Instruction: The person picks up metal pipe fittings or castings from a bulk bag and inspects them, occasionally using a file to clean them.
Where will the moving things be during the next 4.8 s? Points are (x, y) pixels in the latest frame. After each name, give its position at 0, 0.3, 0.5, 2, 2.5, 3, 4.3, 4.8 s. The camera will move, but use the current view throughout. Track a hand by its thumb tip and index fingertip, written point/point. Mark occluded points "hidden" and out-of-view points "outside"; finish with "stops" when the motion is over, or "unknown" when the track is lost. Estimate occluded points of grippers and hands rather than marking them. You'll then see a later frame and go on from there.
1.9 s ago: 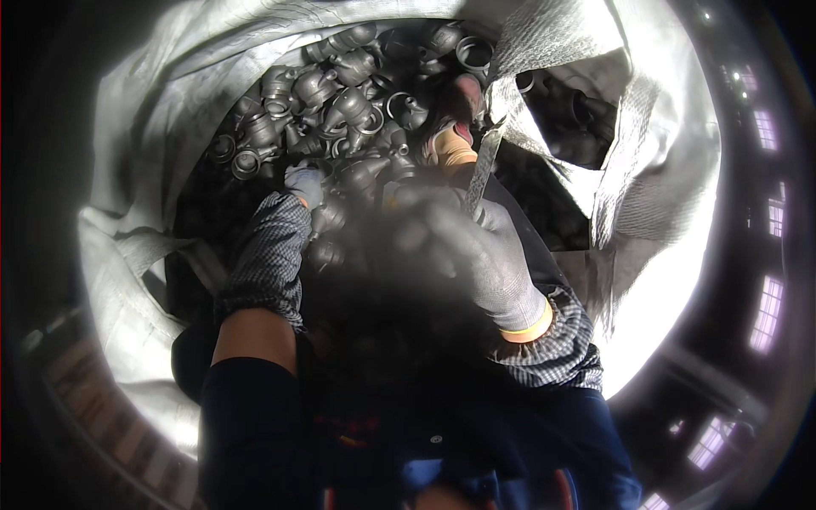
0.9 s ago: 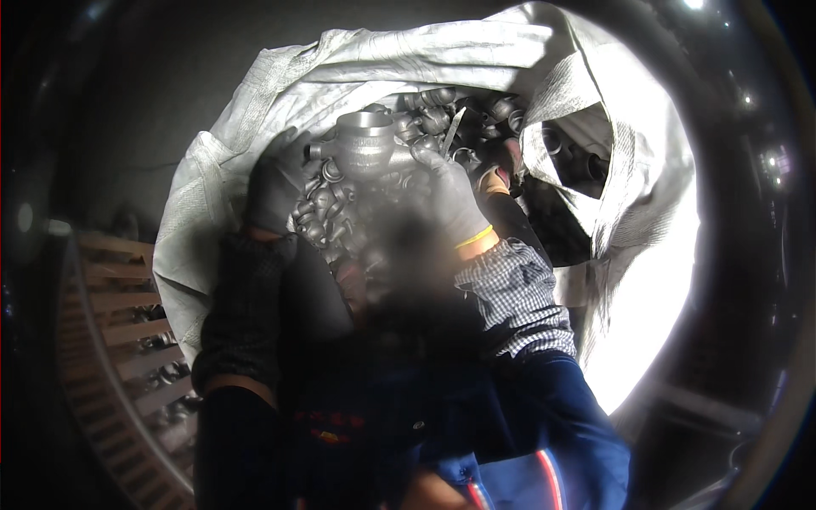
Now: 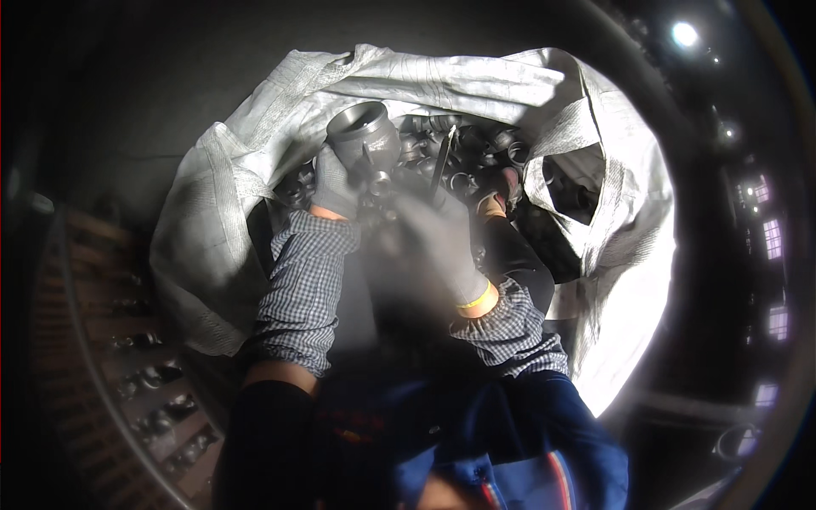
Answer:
thin metal file: (441, 162) (437, 173) (426, 177) (471, 165) (454, 170) (455, 261) (564, 172) (513, 249)
grey metal pipe fitting: (365, 140) (371, 138) (367, 140) (397, 154) (378, 177) (59, 305) hidden hidden
left hand: (337, 132)/(369, 125) (337, 114)/(364, 106) (326, 116)/(339, 97) (347, 133)/(356, 108) (336, 156)/(340, 145) (43, 303)/(29, 293) (316, 152)/(324, 141) (367, 178)/(374, 177)
right hand: (397, 199)/(392, 178) (399, 210)/(392, 192) (397, 211)/(386, 200) (456, 176)/(437, 175) (449, 178)/(415, 195) (439, 261)/(441, 256) (542, 187)/(533, 191) (507, 258)/(507, 258)

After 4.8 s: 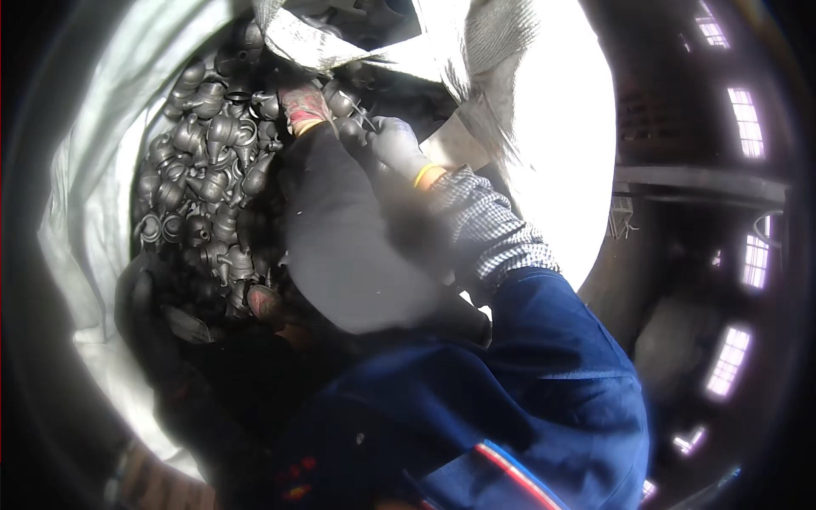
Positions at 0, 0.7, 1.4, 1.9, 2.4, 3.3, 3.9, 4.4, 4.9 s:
thin metal file: (366, 119) (336, 94) (291, 48) (250, 50) (207, 55) (95, 186) (106, 175) (99, 183) (94, 179)
grey metal pipe fitting: hidden hidden hidden hidden (209, 86) (121, 275) (129, 266) (128, 274) (120, 283)
left hand: (141, 277)/(149, 257) (139, 291)/(143, 273) (164, 297)/(160, 279) (177, 306)/(174, 285) (147, 300)/(146, 278) (96, 313)/(102, 266) (105, 288)/(116, 246) (103, 296)/(113, 250) (97, 309)/(106, 256)
right hand: (368, 134)/(369, 132) (342, 118)/(340, 116) (296, 71)/(296, 62) (264, 35)/(268, 30) (219, 79)/(218, 75) (128, 254)/(120, 249) (125, 238)/(131, 234) (130, 252)/(131, 246) (111, 258)/(102, 254)

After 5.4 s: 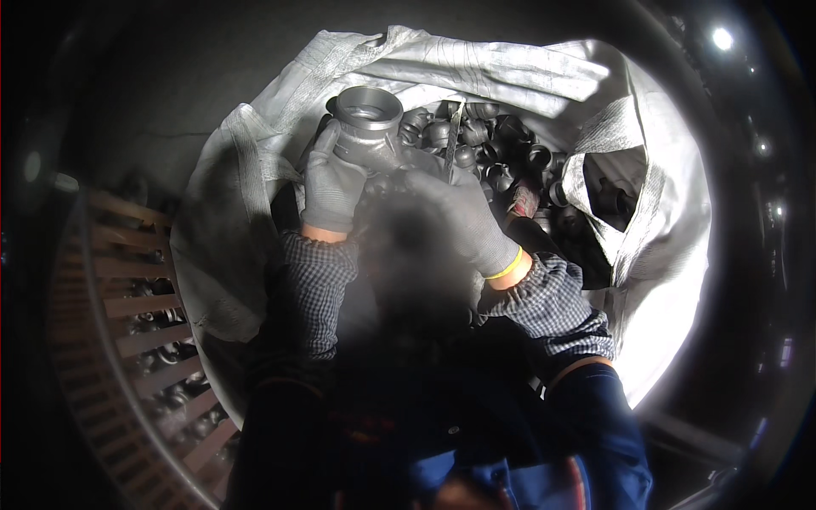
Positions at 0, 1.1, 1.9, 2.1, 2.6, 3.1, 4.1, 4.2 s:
thin metal file: (453, 143) (443, 127) (415, 140) (408, 152) stops
grey metal pipe fitting: (367, 130) (379, 146) (382, 147) (374, 149) (363, 152) (372, 152) stops
left hand: (332, 124)/(354, 108) (327, 132)/(357, 117) (340, 131)/(359, 119) (334, 135)/(351, 123) (322, 141)/(339, 127) (343, 141)/(354, 126) (336, 142)/(352, 131) (335, 142)/(354, 131)
right hand: (408, 178)/(403, 176) (448, 158)/(441, 135) (451, 187)/(426, 144) (443, 188)/(422, 153) (445, 182)/(431, 171) (442, 177)/(431, 147) (445, 188)/(428, 150) (444, 191)/(426, 151)

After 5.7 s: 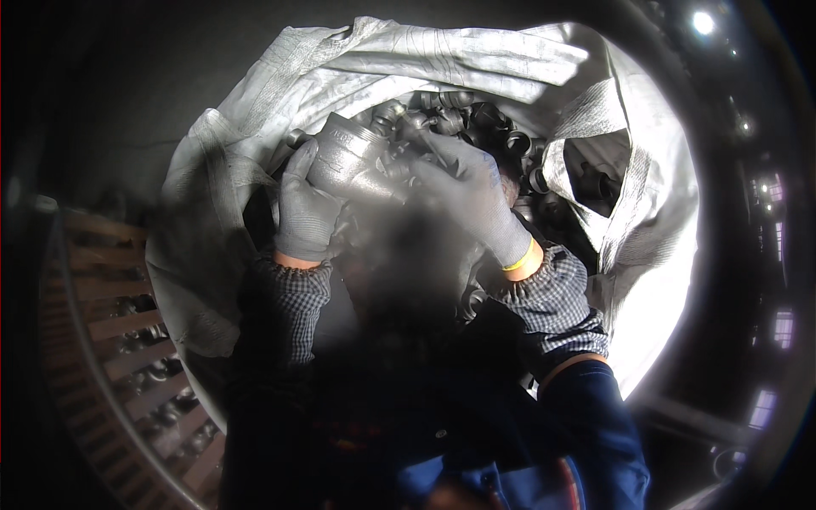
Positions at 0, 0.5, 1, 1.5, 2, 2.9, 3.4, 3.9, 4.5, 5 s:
thin metal file: (405, 149) (404, 135) (417, 134) (414, 133) (423, 127) (420, 137) (440, 124) (452, 115) (445, 121) (442, 126)
grey metal pipe fitting: (349, 158) (368, 164) (368, 163) (368, 160) (365, 161) (343, 142) (353, 143) (355, 147) (353, 155) (345, 120)
left hand: (314, 147)/(324, 129) (336, 153)/(353, 133) (326, 151)/(349, 131) (328, 152)/(357, 131) (314, 150)/(344, 131) (296, 137)/(314, 117) (290, 133)/(309, 107) (296, 131)/(311, 121) (299, 126)/(319, 139) (297, 138)/(324, 107)
right hand: (411, 175)/(407, 141) (374, 170)/(384, 165) (382, 169)/(379, 159) (383, 171)/(381, 156) (387, 168)/(378, 153) (394, 174)/(389, 171) (427, 144)/(415, 174) (424, 143)/(415, 168) (417, 148)/(406, 153) (424, 148)/(400, 170)

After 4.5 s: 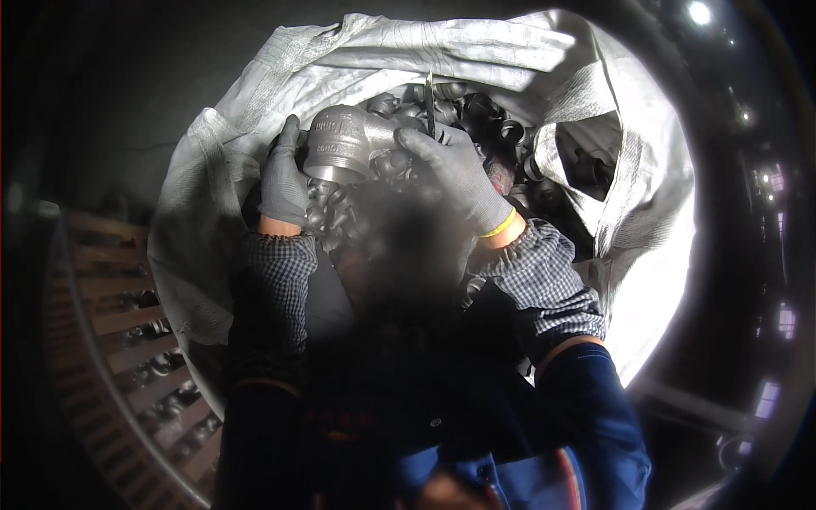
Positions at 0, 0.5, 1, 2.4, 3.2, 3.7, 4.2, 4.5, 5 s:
thin metal file: (430, 107) (426, 112) (412, 125) (379, 177) (451, 120) (472, 105) (468, 91) (471, 65) (455, 103)
grey metal pipe fitting: (343, 144) (333, 111) (310, 132) (65, 347) hidden hidden hidden hidden hidden
grey metal pipe fitting: hidden hidden hidden hidden hidden hidden (423, 125) (358, 126) (349, 131)
left hand: (291, 119)/(310, 131) (288, 129)/(315, 100) (275, 129)/(333, 108) (73, 299)/(70, 287) (244, 116)/(255, 105) (322, 141)/(333, 136) (334, 147)/(349, 145) (315, 123)/(339, 106) (304, 123)/(305, 96)
right hand: (403, 134)/(393, 140) (409, 133)/(388, 156) (384, 154)/(366, 171) (396, 199)/(375, 187) (457, 143)/(460, 142) (481, 104)/(481, 106) (451, 119)/(451, 110) (423, 104)/(421, 96) (412, 131)/(407, 119)

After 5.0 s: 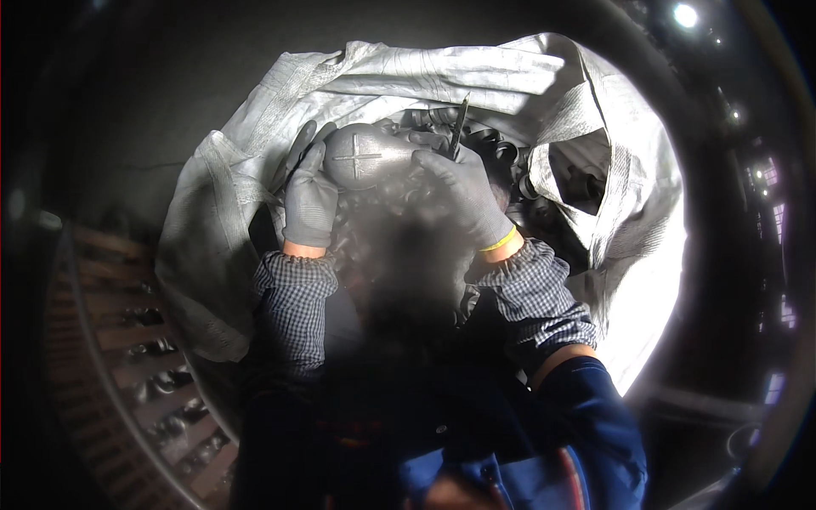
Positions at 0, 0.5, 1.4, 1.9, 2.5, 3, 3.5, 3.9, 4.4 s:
thin metal file: (459, 130) (475, 109) (379, 159) (389, 166) (384, 165) (383, 173) (393, 164) (387, 176) (385, 179)
grey metal pipe fitting: (361, 157) (378, 155) (335, 167) stops
left hand: (319, 148)/(318, 123) (317, 149)/(360, 137) (296, 158)/(335, 146) (291, 163)/(331, 150) (292, 161)/(324, 152) stops
right hand: (421, 157)/(415, 145) (438, 140)/(426, 134) (411, 190)/(393, 158) (409, 189)/(395, 158) (415, 188)/(401, 170) (413, 198)/(394, 165) (422, 186)/(409, 167) (414, 203)/(400, 170) (415, 196)/(396, 175)

